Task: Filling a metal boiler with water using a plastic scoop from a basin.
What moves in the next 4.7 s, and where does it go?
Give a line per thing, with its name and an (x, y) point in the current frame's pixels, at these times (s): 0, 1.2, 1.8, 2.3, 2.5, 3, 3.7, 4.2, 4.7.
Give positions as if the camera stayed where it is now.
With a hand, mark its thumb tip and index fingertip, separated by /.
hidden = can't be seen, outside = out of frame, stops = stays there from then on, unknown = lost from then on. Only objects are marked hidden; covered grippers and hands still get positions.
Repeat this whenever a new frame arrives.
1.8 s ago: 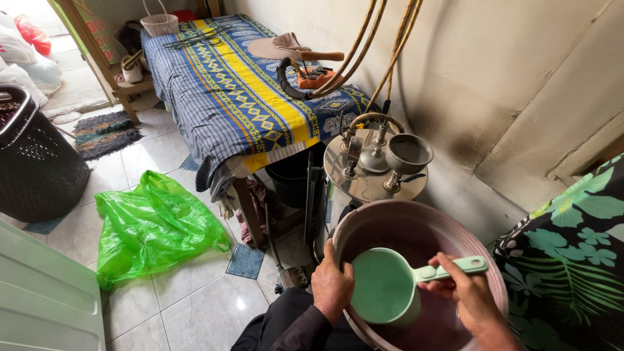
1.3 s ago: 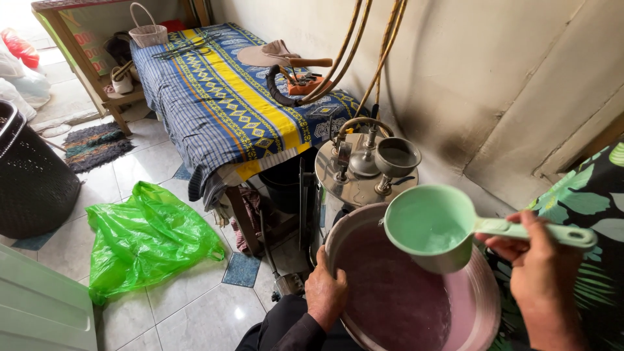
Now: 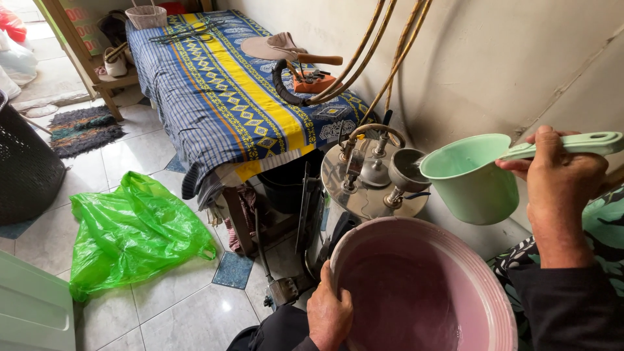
light green plastic scoop: (480, 175) (475, 171) (475, 172) (477, 175) (477, 174) (477, 173) (474, 167) stops
right hand: (540, 136)/(521, 149) (524, 123)/(500, 143) (530, 130)/(514, 146) (534, 134)/(516, 150) (533, 134)/(515, 149) (534, 133)/(513, 148) (522, 116)/(498, 137) (515, 115)/(491, 135) (508, 111)/(488, 132)

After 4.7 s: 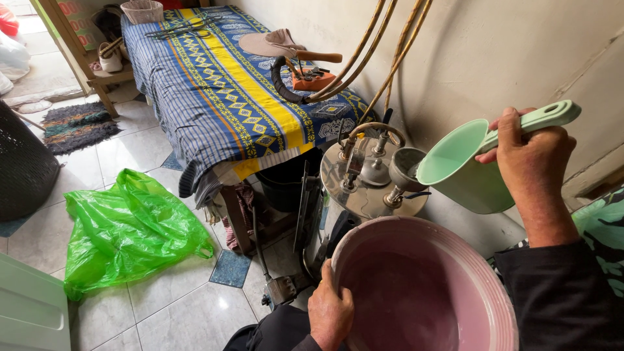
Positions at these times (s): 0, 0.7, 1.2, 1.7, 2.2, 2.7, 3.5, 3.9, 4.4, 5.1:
light green plastic scoop: (473, 164) (474, 166) (492, 211) (421, 308) (388, 324) (454, 297) (493, 174) (481, 171) stops
pink plastic basin: (423, 296) (423, 297) (426, 307) (430, 316) (431, 317) (430, 315) (430, 298) stops
right hand: (512, 111)/(491, 131) (522, 119)/(495, 140) (594, 209)/(578, 206) (425, 274)/(426, 278) (406, 314)/(402, 313) (543, 280)/(524, 285) (564, 143)/(561, 153) (536, 128)/(526, 143) (525, 131)/(516, 146) (531, 133)/(522, 147)

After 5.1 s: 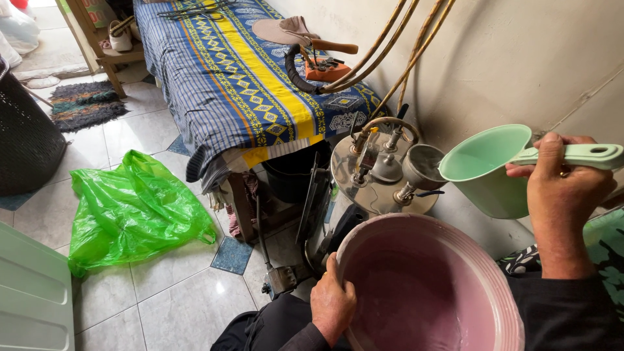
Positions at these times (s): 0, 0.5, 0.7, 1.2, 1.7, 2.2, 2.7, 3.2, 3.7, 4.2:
light green plastic scoop: (494, 169) (496, 170) (497, 170) (498, 170) (498, 169) (492, 161) (490, 157) (487, 153) (488, 149) (516, 209)
pink plastic basin: (429, 294) (429, 294) (429, 294) (429, 294) (430, 295) (429, 294) (429, 293) (430, 292) (430, 295) (437, 313)
right hand: (554, 135)/(543, 149) (556, 136)/(542, 151) (557, 136)/(542, 152) (556, 138)/(542, 153) (556, 137)/(540, 153) (539, 130)/(524, 146) (532, 130)/(520, 150) (526, 131)/(514, 148) (510, 140)/(506, 152) outside/(607, 239)

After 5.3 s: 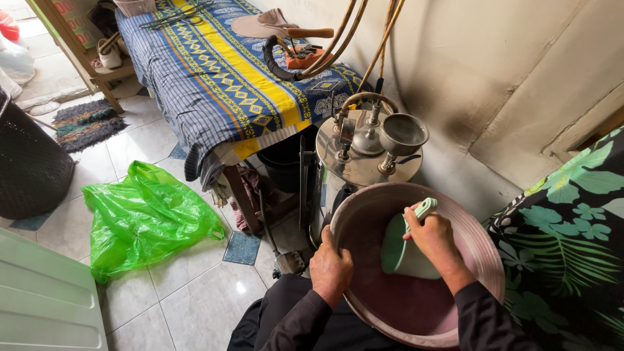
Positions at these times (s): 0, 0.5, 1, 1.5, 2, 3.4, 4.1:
light green plastic scoop: (405, 246) (385, 264) (439, 227) (469, 130) (456, 111) (455, 102) (449, 100)
pink plastic basin: (417, 265) (417, 264) (418, 263) (418, 256) stops
right hand: (406, 212)/(408, 219) (414, 235)/(409, 243) (529, 212)/(521, 224) (543, 118)/(541, 121) (508, 88)/(500, 99) (491, 87)/(481, 102) (476, 89)/(470, 101)

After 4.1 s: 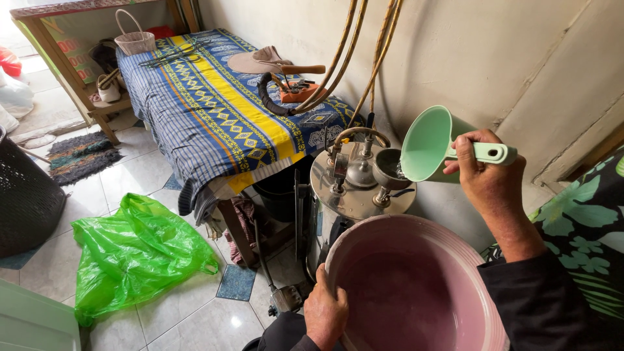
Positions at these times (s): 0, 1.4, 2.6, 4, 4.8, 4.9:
light green plastic scoop: (437, 145) (451, 151) (399, 279) (498, 224) (470, 171) (469, 172)
pink plastic basin: (416, 293) (416, 293) (418, 310) (421, 288) stops
left hand: (337, 290)/(326, 266) (339, 291)/(327, 267) (349, 291)/(342, 246) (333, 294)/(328, 258) stops
right hand: (462, 136)/(457, 146) (494, 151)/(489, 154) outside/(421, 338) outside/(609, 219) (545, 120)/(531, 135) (539, 116)/(528, 135)

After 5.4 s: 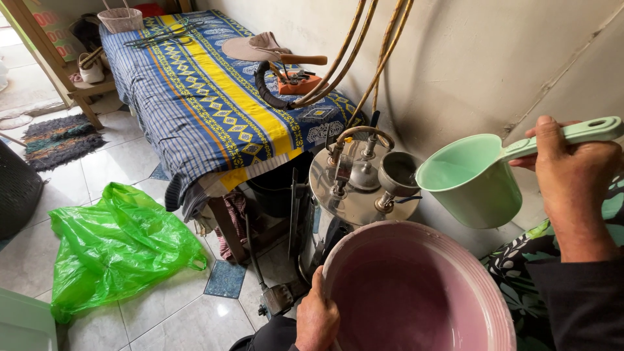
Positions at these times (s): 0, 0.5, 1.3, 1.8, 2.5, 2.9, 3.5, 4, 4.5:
light green plastic scoop: (478, 177) (476, 175) (472, 173) (471, 171) (468, 167) (465, 165) (479, 187) (445, 298) (444, 299)
pink plastic basin: (418, 300) (417, 299) (417, 298) (417, 298) (418, 298) (418, 298) (419, 303) (429, 326) (457, 344)
left hand: (325, 304)/(320, 267) (325, 305)/(319, 267) (323, 306)/(319, 268) (324, 307)/(319, 269) (324, 307)/(321, 270) (324, 306)/(322, 270) (326, 308)/(320, 271) (339, 317)/(330, 273) (390, 329)/(384, 278)
right hand: (544, 120)/(529, 138) (538, 115)/(514, 139) (524, 109)/(505, 132) (520, 107)/(500, 130) (510, 102)/(494, 128) (501, 101)/(490, 124) (536, 141)/(539, 154) (493, 300)/(490, 292) outside

